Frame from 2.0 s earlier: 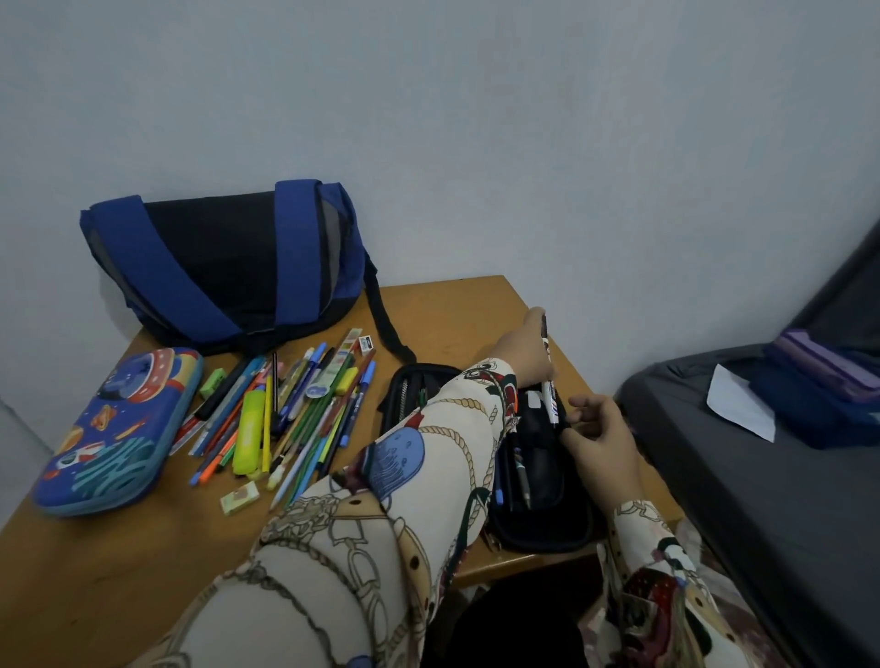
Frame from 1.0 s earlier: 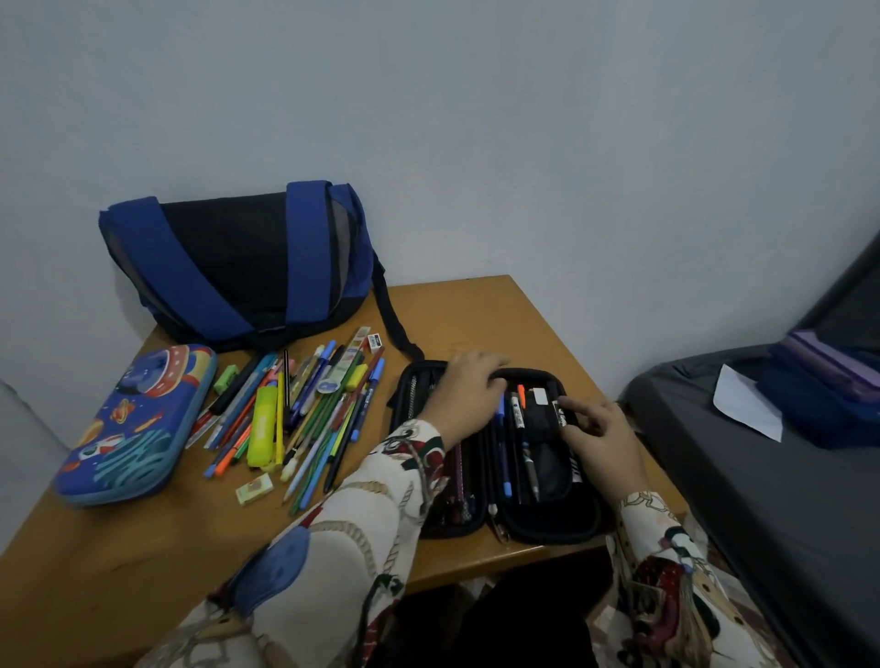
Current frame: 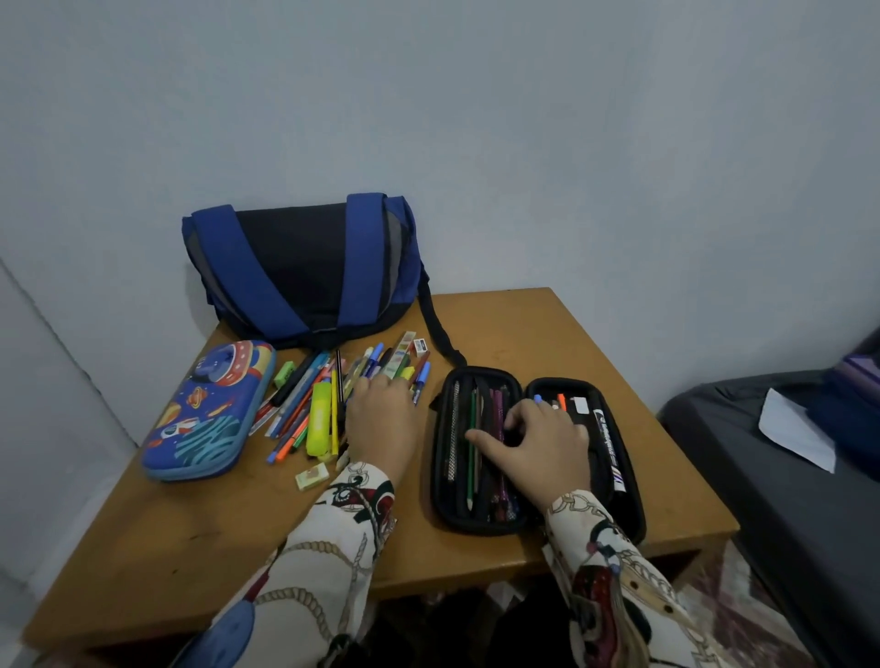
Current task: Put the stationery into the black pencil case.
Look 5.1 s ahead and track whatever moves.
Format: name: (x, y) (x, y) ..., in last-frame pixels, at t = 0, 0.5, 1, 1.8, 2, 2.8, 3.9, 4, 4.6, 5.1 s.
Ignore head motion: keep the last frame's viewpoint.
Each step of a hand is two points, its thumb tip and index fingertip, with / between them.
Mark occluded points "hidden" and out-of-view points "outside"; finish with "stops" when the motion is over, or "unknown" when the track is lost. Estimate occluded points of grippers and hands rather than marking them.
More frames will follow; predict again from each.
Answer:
beige pencil: hidden hidden (482, 433) (478, 437) (476, 437) (474, 402) stops
blue-capped pen: (419, 381) (419, 381) (419, 381) (419, 381) (419, 381) (419, 381) (461, 347) (499, 351) (572, 399) (580, 443)
left hand: (406, 387)/(402, 384) (411, 386)/(400, 393) (482, 426)/(479, 419) (485, 438)/(487, 406) (485, 429)/(495, 408) (481, 436)/(492, 413) (458, 330)/(452, 347) (498, 329)/(490, 346) (566, 384)/(559, 352) (584, 438)/(565, 386)
right hand: (467, 427)/(507, 434) (492, 429)/(501, 442) (500, 424)/(505, 442) (497, 426)/(505, 443) (499, 426)/(505, 443) (525, 403)/(523, 415) (597, 415)/(593, 419) (597, 414)/(594, 419) (600, 434)/(593, 416) (603, 427)/(595, 414)

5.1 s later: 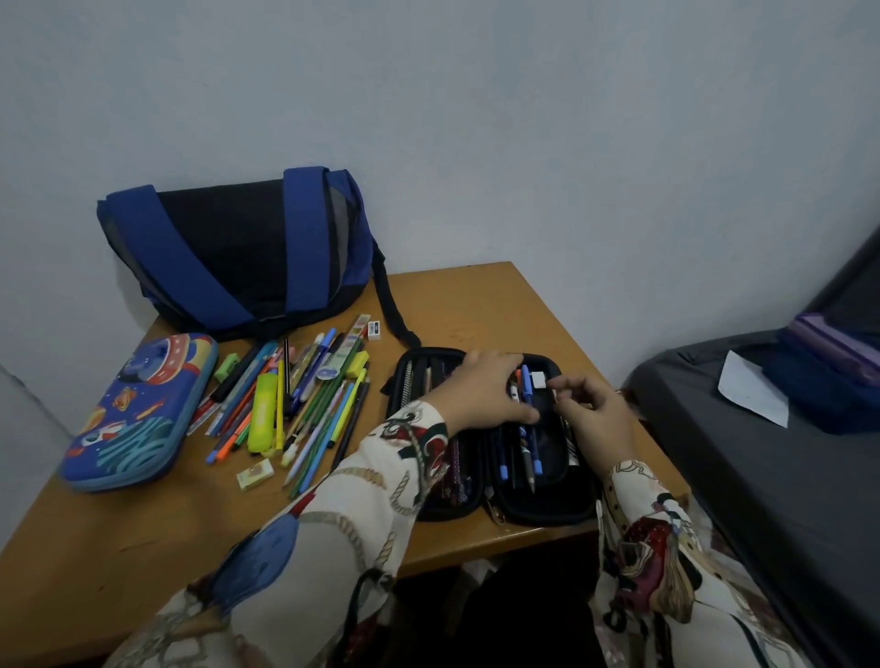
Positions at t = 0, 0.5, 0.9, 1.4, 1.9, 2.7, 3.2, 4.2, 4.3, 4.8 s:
black pen with gray cap: (351, 426) (351, 426) (351, 426) (351, 426) (383, 392) (449, 324) (531, 364) (535, 425) stops
left hand: (539, 413)/(520, 362) (527, 430)/(514, 357) (519, 401)/(519, 365) (514, 395)/(511, 364) (359, 377)/(354, 383) (451, 300)/(445, 297) (527, 343)/(525, 317) (466, 383)/(472, 360) (450, 387)/(454, 364) (442, 390)/(447, 370)
right hand: (559, 400)/(549, 388) (527, 401)/(526, 377) (529, 404)/(526, 386) (536, 397)/(531, 382) (555, 397)/(538, 380) (559, 405)/(549, 379) (558, 403)/(548, 379) (536, 400)/(535, 376) (537, 396)/(539, 369) (532, 394)/(532, 371)

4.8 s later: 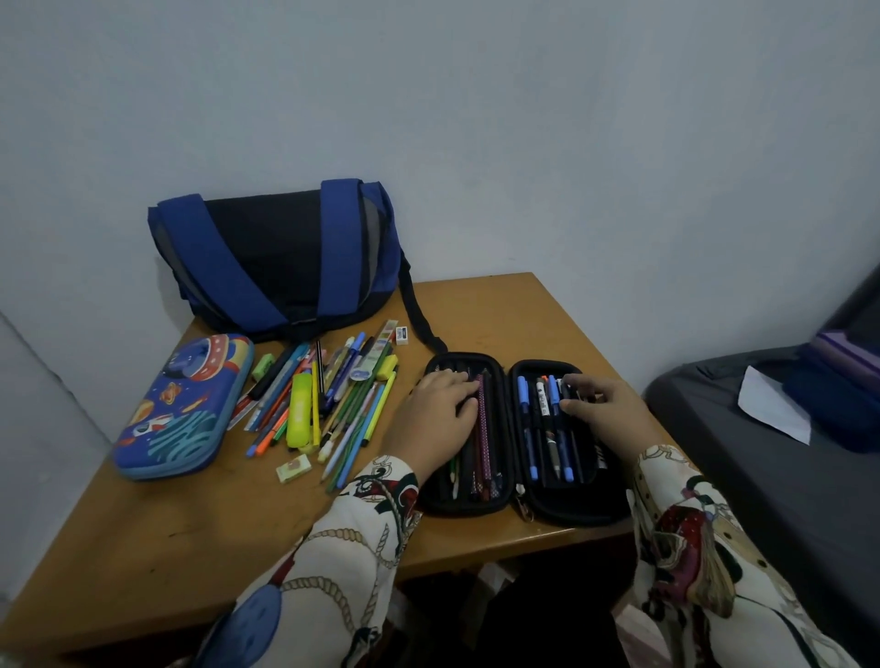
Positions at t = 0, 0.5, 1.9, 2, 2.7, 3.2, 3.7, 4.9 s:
small patterned ruler: (374, 350) (374, 350) (393, 357) (393, 357) (392, 366) (394, 366) (451, 299) (517, 336)
left hand: (473, 393)/(476, 374) (447, 384)/(457, 361) (383, 400)/(376, 396) (382, 403)/(371, 397) (376, 392)/(374, 395) (384, 385)/(380, 370) (401, 281)/(398, 276) (502, 293)/(510, 284)
right hand: (560, 399)/(560, 377) (465, 390)/(468, 380) (571, 385)/(559, 383) (583, 396)/(565, 387) (572, 420)/(564, 378) (570, 404)/(565, 383) (570, 400)/(558, 376) (552, 409)/(558, 370)

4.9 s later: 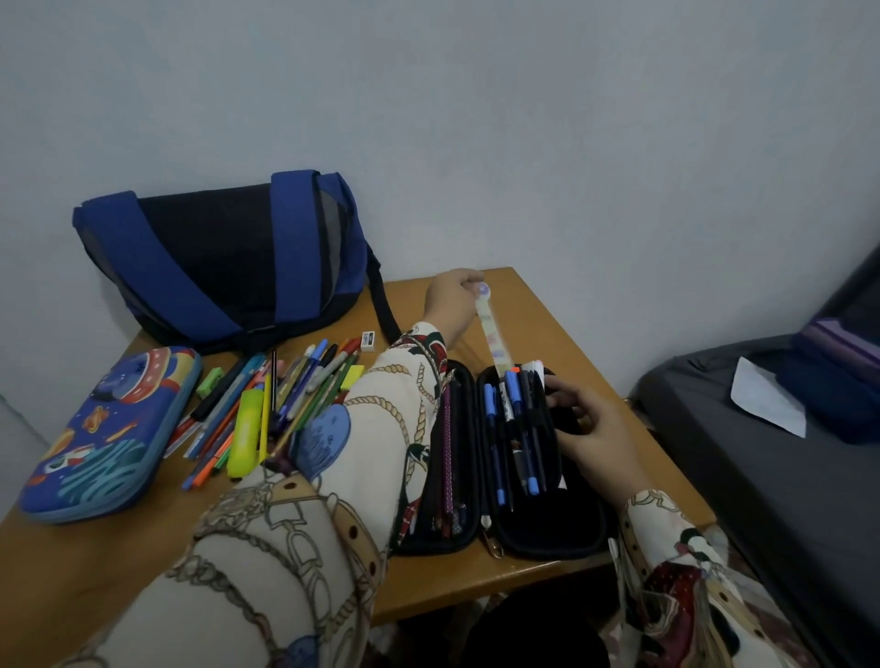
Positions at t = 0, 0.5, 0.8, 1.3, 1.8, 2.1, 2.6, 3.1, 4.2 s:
small patterned ruler: (494, 337) (505, 382) hidden hidden hidden hidden hidden hidden hidden
neon yellow pencil: (353, 384) (353, 384) (353, 384) (354, 387) (354, 389) (380, 387) (412, 441) stops
left hand: (474, 292)/(483, 282) (500, 371)/(512, 367) (478, 373)/(496, 375) (366, 369)/(372, 374) (352, 376)/(348, 391) (380, 346)/(374, 342) (416, 407)/(417, 405) (389, 412)/(388, 394) (395, 419)/(423, 419)
right hand: (528, 422)/(534, 378) (535, 418)/(538, 388) (547, 414)/(545, 377) (555, 411)/(543, 386) (556, 408)/(544, 387) (556, 410)/(544, 389) (559, 408)/(543, 387) (493, 389)/(485, 373) (436, 417)/(427, 391)

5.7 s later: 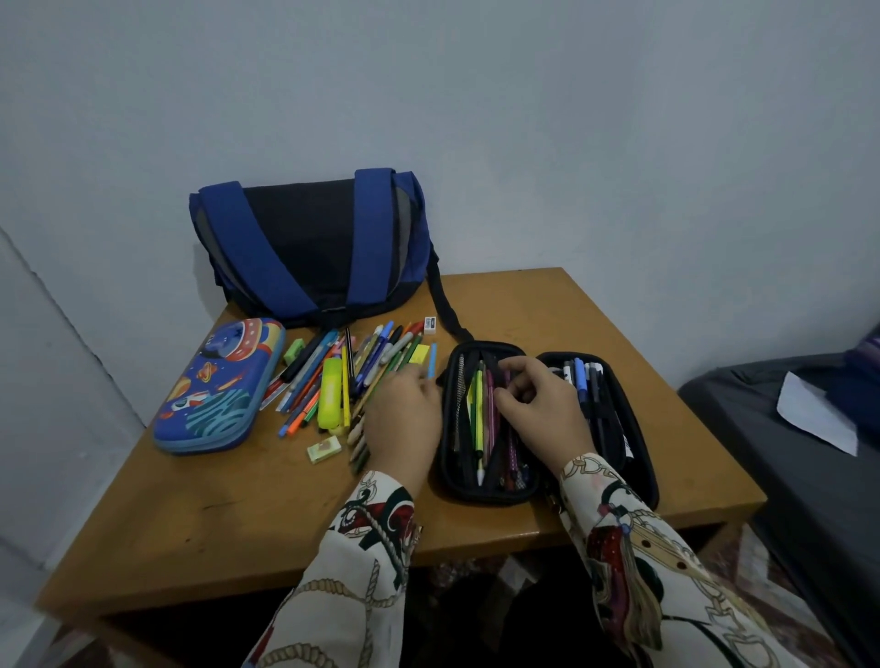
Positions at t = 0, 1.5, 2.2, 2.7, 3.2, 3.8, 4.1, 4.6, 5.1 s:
light blue pencil: (432, 366) (512, 455) stops
green pencil: (375, 428) (375, 428) (375, 428) (375, 428) (415, 363) (486, 406) (485, 409) (480, 420) (480, 420)
left hand: (425, 373)/(427, 365) (442, 385)/(448, 373) (400, 399)/(405, 383) (410, 404)/(406, 395) (425, 381)/(428, 368) (478, 389)/(477, 371) (486, 403)/(483, 372) (488, 399)/(492, 372) (480, 402)/(494, 380)
right hand: (499, 386)/(496, 365) (499, 381)/(493, 380) (498, 382)/(493, 382) (494, 384)/(493, 381) (500, 385)/(496, 378) (496, 387)/(494, 374) (494, 394)/(483, 377) (546, 360)/(532, 351) (597, 379)/(591, 375)

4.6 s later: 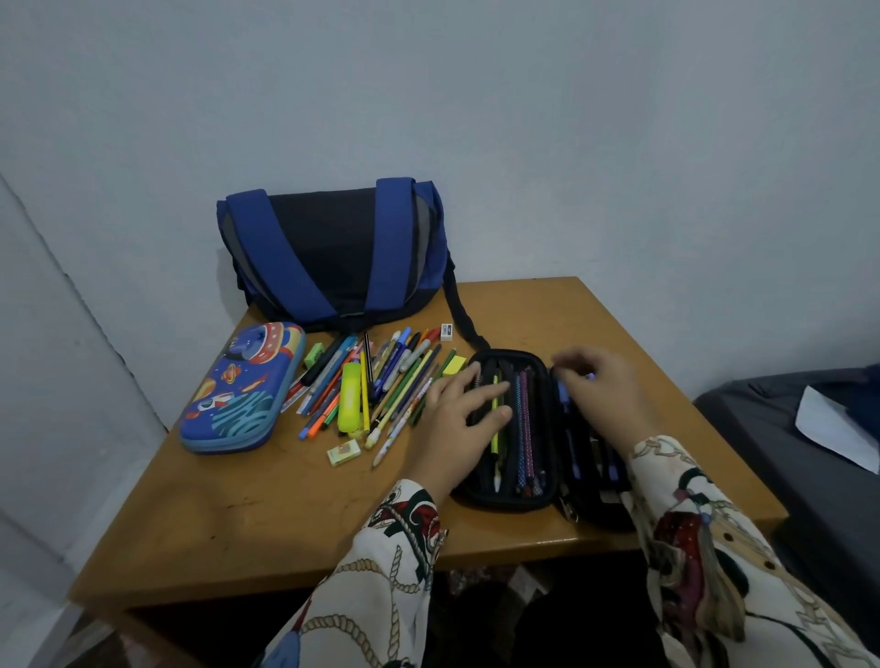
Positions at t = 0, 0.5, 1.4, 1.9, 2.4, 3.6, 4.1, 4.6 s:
red-capped white pen: (419, 348) (419, 348) (419, 348) (419, 348) (451, 332) (580, 334) (588, 376) (588, 397)
left hand: (506, 407)/(510, 380) (497, 410)/(512, 389) (499, 405)/(497, 378) (431, 338)/(438, 330) (429, 340)/(423, 343) (565, 331)/(550, 294) (573, 364)/(567, 338) (568, 363)/(568, 369)
right hand: (563, 370)/(550, 361) (614, 390)/(608, 386) (611, 397)/(603, 374) (629, 391)/(616, 383) (623, 402)/(616, 382) (621, 399)/(628, 370) stops

